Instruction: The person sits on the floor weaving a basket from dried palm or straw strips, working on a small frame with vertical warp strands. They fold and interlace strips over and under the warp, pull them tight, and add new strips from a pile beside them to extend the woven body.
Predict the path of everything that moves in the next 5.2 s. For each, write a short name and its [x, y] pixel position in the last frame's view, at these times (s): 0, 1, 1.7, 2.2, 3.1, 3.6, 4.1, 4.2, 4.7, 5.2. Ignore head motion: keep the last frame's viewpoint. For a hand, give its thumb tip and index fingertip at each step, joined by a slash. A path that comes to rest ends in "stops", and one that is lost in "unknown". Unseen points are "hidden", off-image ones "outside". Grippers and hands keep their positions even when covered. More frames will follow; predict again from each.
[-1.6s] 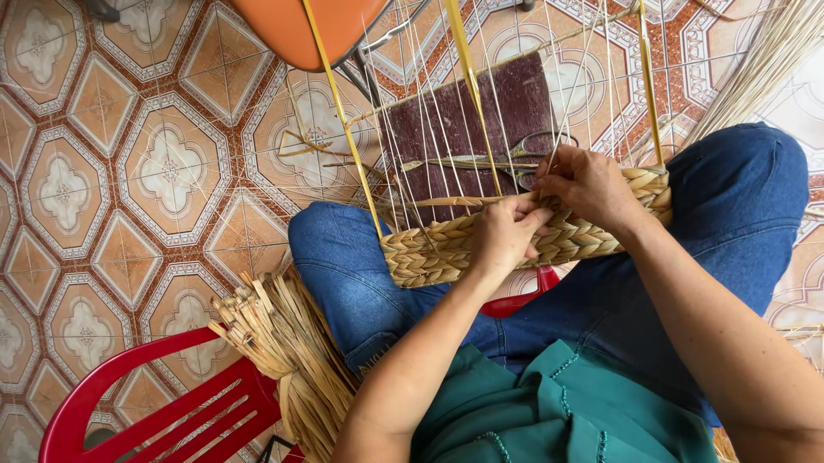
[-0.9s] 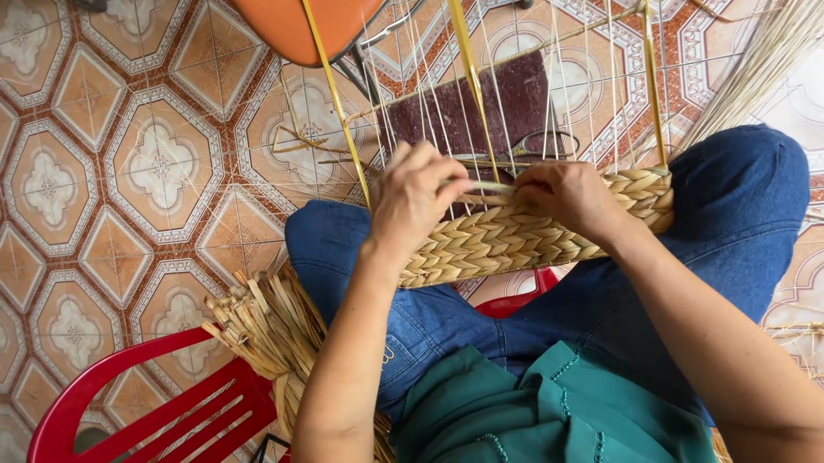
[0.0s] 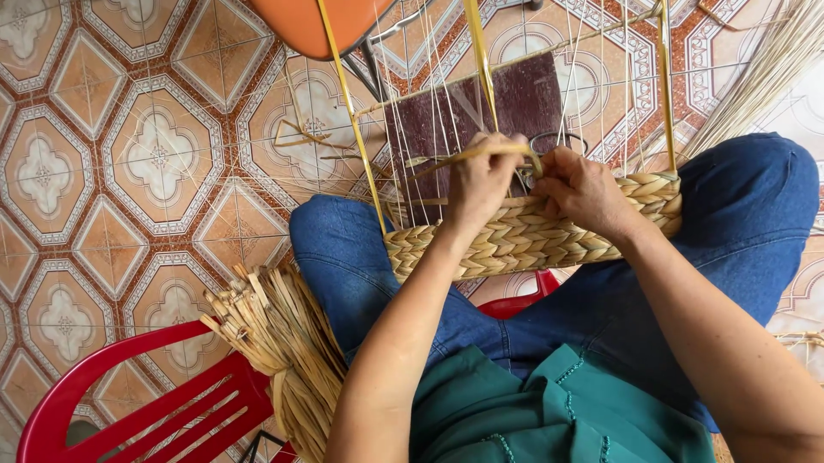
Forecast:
short dried straw strip: [476, 152] [447, 233] [418, 230] [416, 229] [398, 228] [399, 223] [402, 218] [402, 218] [391, 203] [395, 202]
long dried straw strip: hidden hidden [304, 338] [264, 332] [356, 263] [361, 248] [368, 265] [368, 265] [356, 243] [357, 258]
left hand: [522, 151]/[520, 152] [407, 253]/[409, 239] [305, 289]/[301, 294] [190, 295]/[200, 292] [521, 193]/[521, 187] [537, 195]/[531, 189] [516, 214]/[509, 204] [517, 209]/[514, 200] [480, 217]/[467, 219] [509, 186]/[510, 175]
right hand: [539, 183]/[540, 177] [533, 194]/[539, 187] [537, 192]/[540, 186] [539, 191]/[541, 186] [551, 201]/[560, 194] [548, 214]/[554, 207] [531, 170]/[545, 166] [533, 170]/[543, 165] [511, 212]/[510, 194] [529, 177]/[537, 163]

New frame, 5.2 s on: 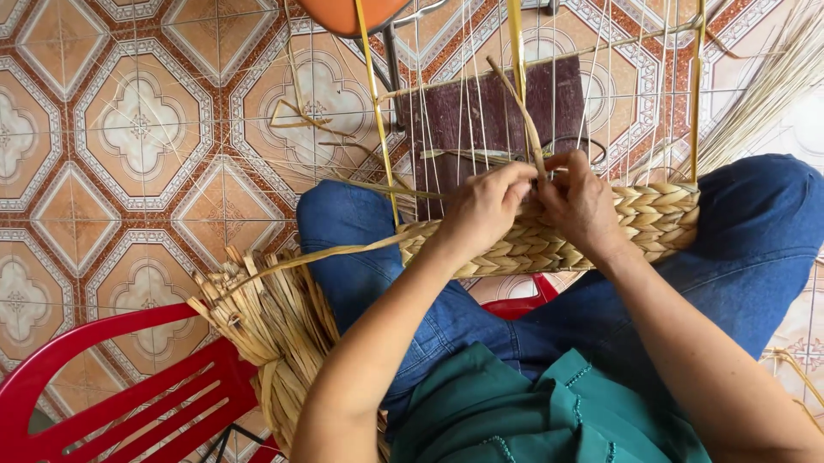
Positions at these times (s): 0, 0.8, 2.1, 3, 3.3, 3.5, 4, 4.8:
long dried straw strip: [367, 247] [445, 269] [383, 108] [388, 213] [417, 213] [436, 156] [405, 220] [374, 252]
left hand: [532, 186]/[532, 176] [464, 218]/[454, 228] [476, 152]/[502, 159] [496, 229]/[479, 210] [461, 217]/[452, 203] [476, 195]/[453, 188] [489, 170]/[502, 182] [467, 243]/[472, 206]
right hand: [546, 182]/[554, 169] [549, 177]/[540, 171] [521, 189]/[520, 186] [522, 186]/[521, 174] [500, 208]/[498, 198] [505, 199]/[510, 190] [517, 186]/[519, 190] [510, 178]/[513, 174]

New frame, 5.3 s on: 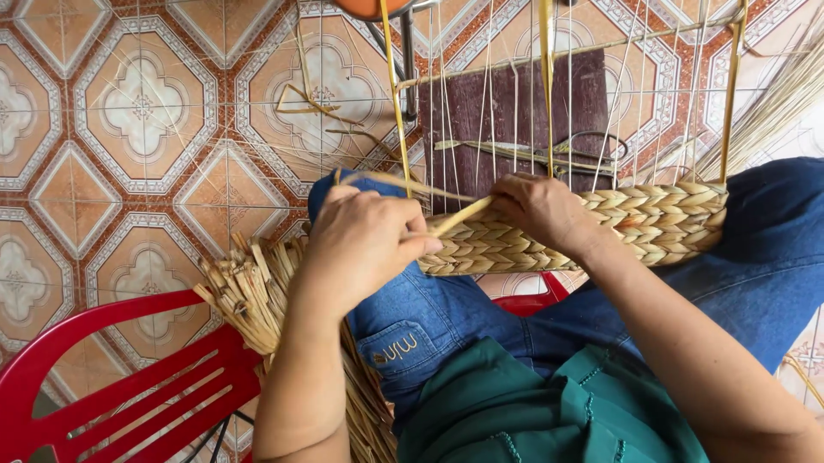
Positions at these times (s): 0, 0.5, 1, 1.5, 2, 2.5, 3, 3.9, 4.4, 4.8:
wire basket frame with woven straw band: [566, 208] [573, 206] [570, 204] [566, 208] [565, 204] [564, 199] [564, 202] [558, 187] stops
long dried straw strip: [451, 221] [467, 131] [378, 167] [387, 228] [451, 191] [401, 189] [385, 200] [433, 216] [444, 217] [394, 218]
left hand: [436, 241]/[419, 238] [493, 185]/[494, 191] [447, 154]/[441, 112] [481, 230]/[463, 213] [462, 195]/[451, 188] [484, 179]/[483, 181] [458, 201]/[448, 178] [407, 166]/[405, 165] [430, 182]/[412, 165] [449, 234]/[441, 220]
right hand: [493, 202]/[497, 190] [510, 189]/[517, 181] [498, 190]/[502, 190] [498, 190]/[500, 180] [478, 208]/[485, 196] [496, 185]/[505, 183] [480, 201]/[479, 188] [482, 184]/[480, 166] stops

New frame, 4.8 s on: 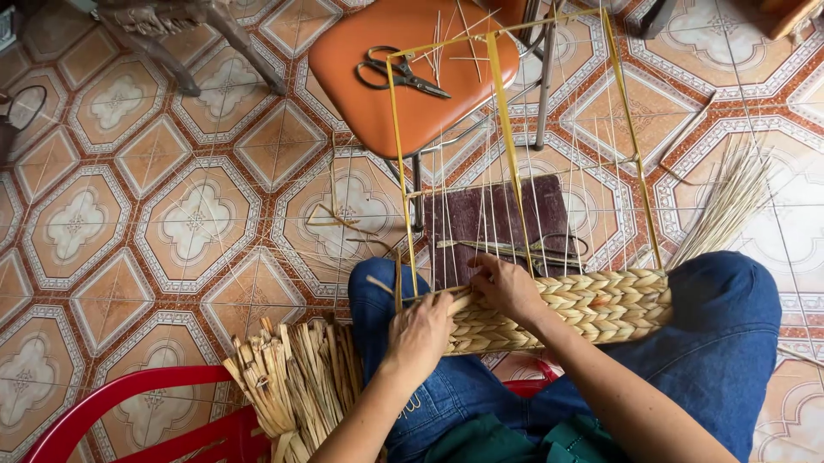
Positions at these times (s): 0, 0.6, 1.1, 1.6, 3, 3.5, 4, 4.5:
wire basket frame with woven straw band: [536, 277] [539, 280] [539, 288] [536, 289] [539, 291] stops
long dried straw strip: [402, 302] [386, 333] [369, 334] [340, 295] [404, 312] [369, 308] stops
left hand: [449, 316]/[443, 304] [377, 353]/[362, 332] [458, 306]/[459, 294] [451, 282]/[438, 279] [402, 308]/[390, 314] [438, 303]/[432, 292] [444, 280]/[440, 279] [443, 292]/[443, 281]
right hand: [474, 279]/[473, 264] [475, 278]/[472, 264] [483, 272]/[485, 258] [459, 290]/[459, 278] [458, 283]/[463, 278] [458, 280]/[456, 271] [453, 284]/[454, 276] [455, 283]/[451, 283]

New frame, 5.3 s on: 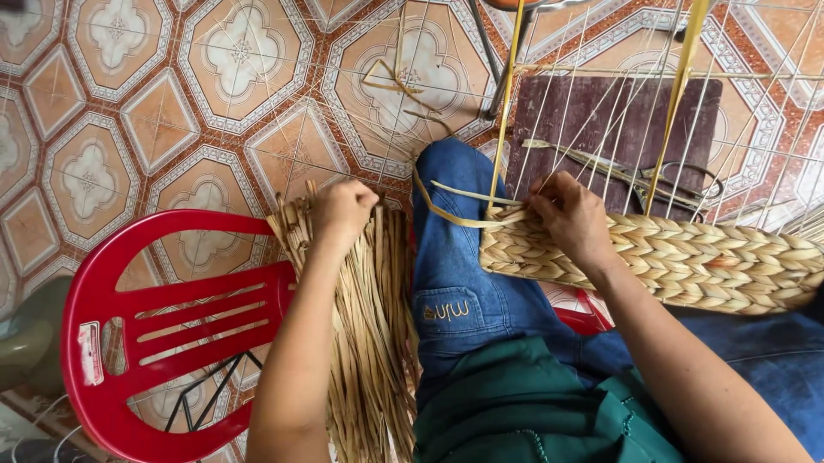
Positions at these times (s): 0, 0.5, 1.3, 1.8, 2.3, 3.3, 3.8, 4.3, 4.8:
long dried straw strip: [444, 215] [445, 213] [421, 199] [425, 189] [427, 178] [493, 198] [515, 150] hidden hidden
wide dried straw strip: [354, 244] [349, 234] [390, 213] [401, 205] [407, 196] [420, 133] [423, 200] [397, 179] [406, 198]
left hand: [374, 192]/[371, 194] [310, 159]/[316, 162] [517, 190]/[527, 177] [530, 209]/[530, 195] [516, 230]/[512, 207] [499, 170]/[479, 161] [526, 165]/[523, 167] [503, 177]/[497, 141] [481, 216]/[482, 194]
right hand: [534, 197]/[538, 190] [535, 196]/[536, 190] [537, 200]/[541, 198] [551, 224]/[554, 217] [539, 185]/[543, 183] [513, 203]/[515, 195] [539, 187]/[538, 184] [519, 191]/[520, 190] [531, 178]/[535, 172]

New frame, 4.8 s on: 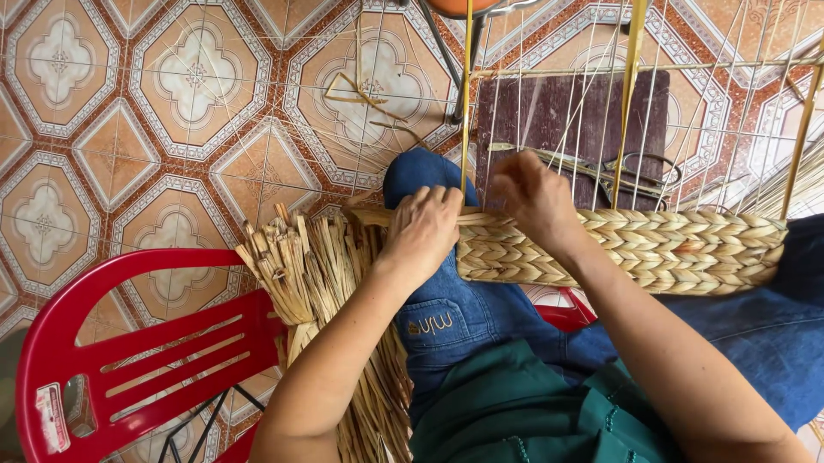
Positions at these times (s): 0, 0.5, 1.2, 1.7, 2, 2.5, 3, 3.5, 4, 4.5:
wide dried straw strip: [373, 216] [353, 166] [451, 110] [481, 124] [514, 108] [323, 208] [329, 212] [336, 134] [423, 97] [437, 90]
left hand: [450, 226]/[448, 205] [441, 208]/[438, 192] [457, 175]/[472, 162] [434, 191]/[436, 187] [441, 201]/[442, 197] [348, 225]/[349, 229] [450, 234]/[446, 225] [448, 203]/[443, 202] [450, 193]/[438, 192] [460, 208]/[465, 199]
right hand: [494, 184]/[497, 178] [465, 213]/[471, 205] [471, 184]/[476, 186] [476, 195]/[474, 187] [480, 193]/[477, 184] [471, 184]/[470, 172] [431, 213]/[451, 198] [440, 188]/[444, 175] [469, 202]/[460, 181] [482, 184]/[482, 163]

